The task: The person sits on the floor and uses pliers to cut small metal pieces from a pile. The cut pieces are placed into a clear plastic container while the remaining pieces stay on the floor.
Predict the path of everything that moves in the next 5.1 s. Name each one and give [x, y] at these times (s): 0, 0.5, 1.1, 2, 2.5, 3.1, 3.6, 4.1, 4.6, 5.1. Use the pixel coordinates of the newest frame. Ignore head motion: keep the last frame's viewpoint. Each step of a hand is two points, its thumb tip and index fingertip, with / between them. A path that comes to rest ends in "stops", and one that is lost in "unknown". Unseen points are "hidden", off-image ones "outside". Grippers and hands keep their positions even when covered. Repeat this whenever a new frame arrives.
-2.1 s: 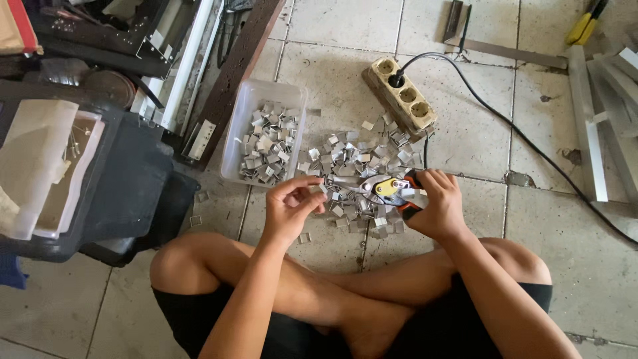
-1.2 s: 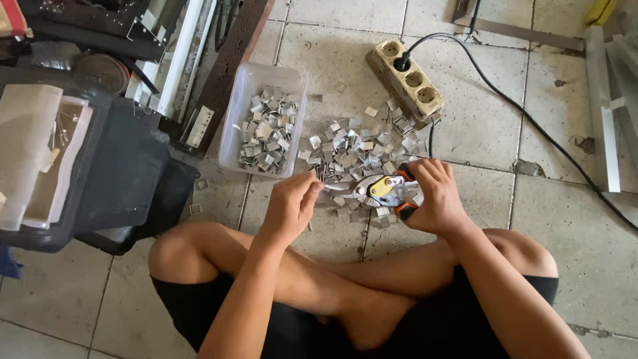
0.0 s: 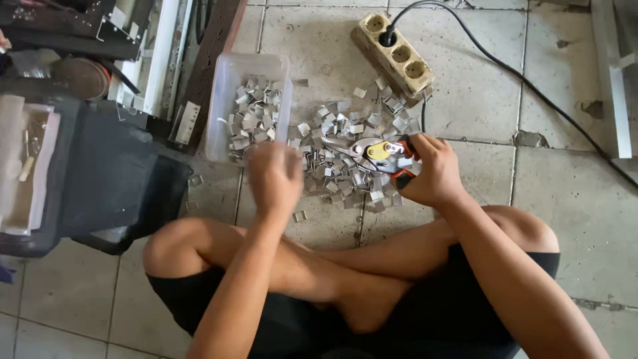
yellow and orange tin snips: [378, 152] [382, 146] [372, 163] [368, 171] [370, 167] [376, 154] stops
left hand: [299, 152]/[294, 154] [340, 201]/[339, 200] [307, 168]/[306, 148] [306, 173]/[298, 156] [305, 168]/[302, 164] [357, 204]/[350, 202] [358, 213]/[362, 210] [325, 202]/[328, 189] [343, 236]/[344, 235] [334, 190]/[337, 182]
right hand: [402, 176]/[409, 160] [401, 175]/[411, 153] [391, 192]/[394, 157] [379, 200]/[389, 164] [397, 184]/[402, 170] [398, 183]/[409, 159] stops

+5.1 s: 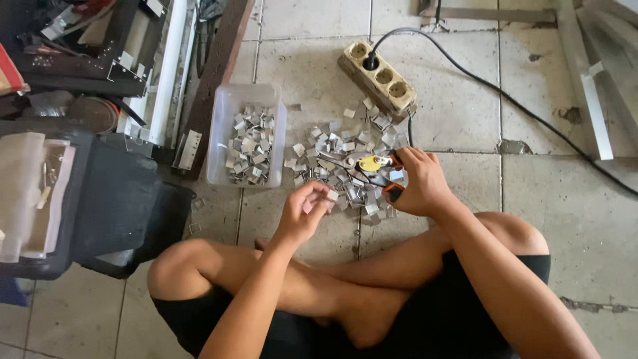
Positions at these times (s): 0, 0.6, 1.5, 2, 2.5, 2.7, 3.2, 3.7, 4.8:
yellow and orange tin snips: [370, 164] [371, 163] [371, 168] [364, 177] [362, 182] [363, 182] [365, 180] [365, 179] [390, 139]
small metal piece: [332, 195] [320, 182] [304, 176] [306, 179] [305, 184] [307, 188] [307, 184] [308, 183] hidden
left hand: [328, 203]/[330, 196] [321, 189]/[321, 174] [306, 181]/[302, 169] [304, 182]/[304, 176] [301, 181]/[303, 178] [304, 184]/[306, 182] [302, 182]/[304, 181] [305, 183]/[306, 182] [324, 202]/[318, 202]
right hand: [389, 194]/[397, 168] [388, 192]/[394, 166] [387, 191]/[393, 160] [388, 194]/[387, 166] [387, 190]/[389, 175] [388, 184]/[392, 176] [391, 188]/[388, 170] [389, 173]/[398, 171] [399, 177]/[418, 155]

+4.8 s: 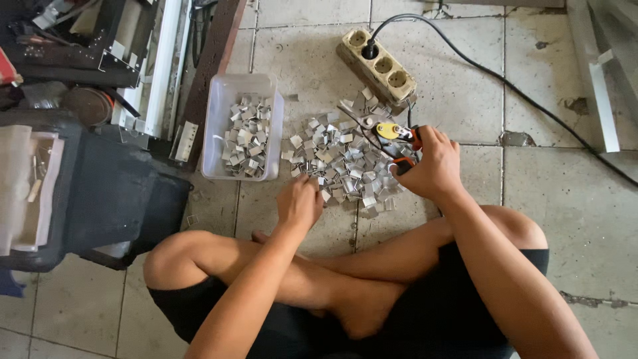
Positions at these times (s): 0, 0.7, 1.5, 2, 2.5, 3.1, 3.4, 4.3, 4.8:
yellow and orange tin snips: [388, 132] [362, 178] [356, 190] [355, 192] [357, 189] [379, 141] [369, 148] [358, 170] [356, 176]
small metal piece: hidden [298, 186] [292, 191] [296, 191] [296, 194] [225, 140] hidden hidden hidden
left hand: [321, 196]/[315, 196] [300, 190]/[297, 184] [288, 190]/[289, 190] [291, 190]/[290, 192] [293, 191]/[294, 192] [226, 145]/[223, 138] [301, 184]/[302, 179] [295, 184]/[294, 182] [290, 190]/[288, 193]
right hand: [396, 171]/[416, 149] [377, 214]/[383, 169] [379, 198]/[385, 182] [368, 218]/[375, 179] [373, 205]/[379, 178] [399, 166]/[402, 142] [397, 176]/[402, 157] [382, 189]/[380, 152] [379, 193]/[375, 153]

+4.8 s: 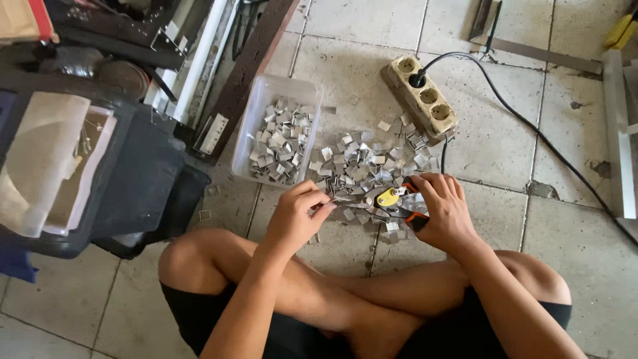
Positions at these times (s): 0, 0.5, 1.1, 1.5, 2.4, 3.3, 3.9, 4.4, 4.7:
yellow and orange tin snips: [388, 198] [387, 207] [387, 211] [384, 210] [411, 168] [396, 180] [388, 196] stops
small metal piece: [331, 201] [332, 213] [336, 220] [336, 220] hidden hidden hidden hidden hidden
small metal piece: hidden hidden hidden hidden hidden [337, 181] [340, 192] [343, 196] [341, 198]
left hand: [329, 204]/[328, 207] [330, 215]/[323, 218] [334, 223]/[329, 230] [332, 223]/[325, 226] [335, 203]/[333, 194] [334, 186]/[335, 175] [339, 194]/[323, 176] [340, 196]/[321, 188] [336, 197]/[320, 189]
right hand: [408, 220]/[413, 179] [415, 209]/[418, 202] [404, 212]/[412, 203] [398, 217]/[407, 198] [416, 205]/[436, 172] [410, 213]/[423, 176] [408, 221]/[415, 193] [410, 222]/[416, 186] [415, 213]/[422, 198]

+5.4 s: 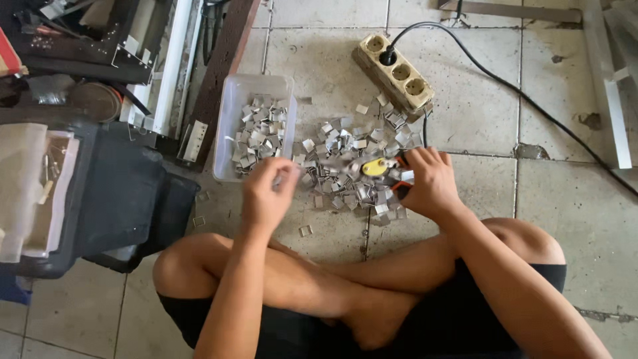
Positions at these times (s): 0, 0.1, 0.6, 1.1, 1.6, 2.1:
yellow and orange tin snips: [375, 169] [381, 160] [383, 155] [378, 158] [374, 170] [371, 182]
small metal piece: hidden hidden hidden [331, 181] [316, 173] [315, 178]
left hand: [299, 169]/[296, 167] [263, 153]/[265, 153] [331, 198]/[335, 185] [337, 185]/[332, 181] [317, 178]/[316, 160] [313, 177]/[307, 167]
right hand: [400, 187]/[406, 168] [401, 186]/[410, 163] [402, 189]/[412, 158] [400, 192]/[411, 161] [399, 200]/[404, 161] [392, 204]/[399, 180]

